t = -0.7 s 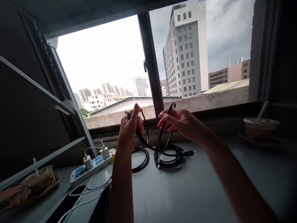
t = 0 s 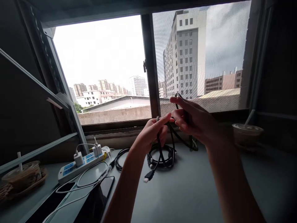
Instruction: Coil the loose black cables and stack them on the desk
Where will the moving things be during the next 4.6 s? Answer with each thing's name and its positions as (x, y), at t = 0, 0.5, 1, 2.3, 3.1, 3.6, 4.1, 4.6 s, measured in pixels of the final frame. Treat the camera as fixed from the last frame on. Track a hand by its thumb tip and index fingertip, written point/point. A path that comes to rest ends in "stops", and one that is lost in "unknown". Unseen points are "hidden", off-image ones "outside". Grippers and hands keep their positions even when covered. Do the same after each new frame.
black HDMI cable: (171, 133) (166, 109) (162, 137) (171, 120) (157, 123) (164, 121) (166, 109) (161, 114)
left hand: (171, 113)/(168, 133) (116, 105)/(124, 116) (120, 103)/(128, 124) (173, 126)/(159, 100) (142, 108)/(139, 124) (157, 121)/(160, 129) (162, 115)/(170, 124) (144, 107)/(147, 115)
right hand: (176, 97)/(163, 100) (241, 86)/(225, 79) (219, 90)/(199, 84) (168, 111)/(169, 91) (161, 107)/(162, 104) (163, 112)/(175, 122) (176, 98)/(185, 114) (165, 105)/(172, 90)

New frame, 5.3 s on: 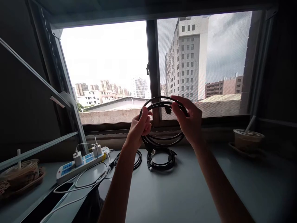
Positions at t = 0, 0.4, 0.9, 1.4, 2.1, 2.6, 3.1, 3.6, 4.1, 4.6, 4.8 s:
black HDMI cable: (163, 120) (163, 129) (160, 132) (154, 125) (156, 124) (156, 121) (153, 122) (163, 127) (159, 126) (168, 130) (166, 137)
left hand: (145, 104)/(153, 117) (150, 109)/(154, 117) (158, 115)/(155, 124) (138, 103)/(135, 124) (132, 104)/(130, 128) (123, 104)/(130, 126) (125, 110)/(128, 126) (147, 103)/(138, 124) (147, 106)/(146, 120) (159, 134)/(160, 133) (156, 140)/(156, 138)
right hand: (172, 106)/(171, 99) (169, 109)/(166, 107) (163, 112)/(164, 110) (158, 119)/(161, 123) (156, 124)/(164, 131) (158, 115)/(168, 119) (156, 118)/(166, 126) (170, 113)/(168, 116) (164, 113)/(162, 102) (172, 118)/(172, 114) (172, 130)/(170, 126)

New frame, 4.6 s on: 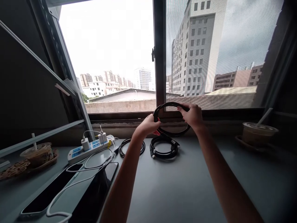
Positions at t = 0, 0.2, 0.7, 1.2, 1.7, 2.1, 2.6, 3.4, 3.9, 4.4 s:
black HDMI cable: (173, 120) (169, 127) (165, 142) (166, 145) (167, 145) (166, 145) (165, 146) stops
black HDMI cable: (130, 148) (130, 148) (130, 148) (130, 148) (130, 148) (130, 148) (130, 148) (130, 148) (130, 149) (133, 139)
left hand: (163, 123)/(163, 122) (159, 129)/(159, 128) (159, 141)/(155, 137) (158, 141)/(154, 137) (172, 147)/(159, 135) (169, 149)/(159, 135) unknown
right hand: (177, 107)/(177, 104) (176, 121)/(174, 116) (172, 139)/(173, 138) (172, 139)/(174, 139) (172, 138)/(174, 138) (171, 138)/(174, 138) (175, 134)/(177, 135) (185, 98)/(185, 95) unknown

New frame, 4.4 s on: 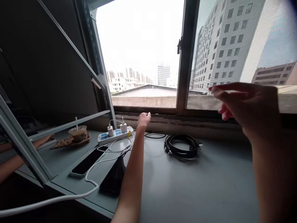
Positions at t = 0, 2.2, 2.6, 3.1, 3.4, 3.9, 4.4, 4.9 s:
black HDMI cable: (151, 131) (214, 96) (223, 95) (221, 84) (220, 80) (232, 111) (218, 117) (192, 95)
left hand: (152, 113)/(150, 117) (130, 83)/(144, 106) (150, 75)/(160, 99) (147, 75)/(163, 79) (180, 82)/(177, 100) (222, 108)/(217, 117) (197, 96)/(194, 95) (174, 89)/(164, 103)
right hand: (211, 91)/(210, 90) outside/(273, 63) (250, 77)/(234, 80) (237, 80)/(223, 83) (231, 77)/(205, 89) (216, 93)/(207, 100) (239, 92)/(226, 92) (215, 83)/(216, 97)

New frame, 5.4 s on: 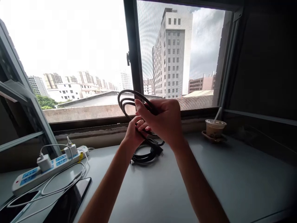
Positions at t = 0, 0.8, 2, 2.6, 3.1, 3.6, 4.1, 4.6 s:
black HDMI cable: (138, 115) (153, 111) (139, 113) (138, 115) (139, 118) (138, 116) (135, 123) (136, 120)
left hand: (142, 115)/(134, 126) (151, 124)/(152, 132) (124, 106)/(126, 110) (116, 99)/(123, 113) (123, 106)/(120, 115) (116, 101)/(120, 114) (124, 107)/(128, 117) (122, 106)/(124, 109)
right hand: (134, 103)/(144, 119) (149, 96)/(158, 117) (142, 103)/(149, 88) (149, 99)/(149, 92) (152, 98)/(150, 94) (154, 96)/(151, 92) (149, 100)/(144, 97) (149, 98)/(147, 95)

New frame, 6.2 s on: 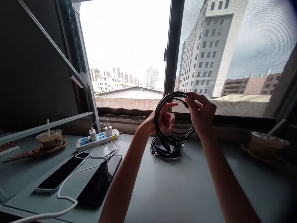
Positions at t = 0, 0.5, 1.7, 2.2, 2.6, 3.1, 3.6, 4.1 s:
black HDMI cable: (175, 116) (170, 119) (172, 112) (175, 111) (174, 112) (171, 124) (170, 133) (169, 143)
left hand: (169, 101)/(180, 104) (169, 105)/(186, 111) (162, 93)/(158, 108) (156, 90)/(148, 111) (156, 93)/(149, 110) (162, 108)/(159, 117) (162, 130)/(160, 126) (163, 136)/(161, 134)
right hand: (186, 98)/(185, 94) (180, 99)/(180, 102) (179, 103)/(180, 112) (183, 102)/(181, 114) (178, 106)/(183, 86) (176, 112)/(174, 108) (176, 131)/(176, 125) (176, 139)/(178, 137)

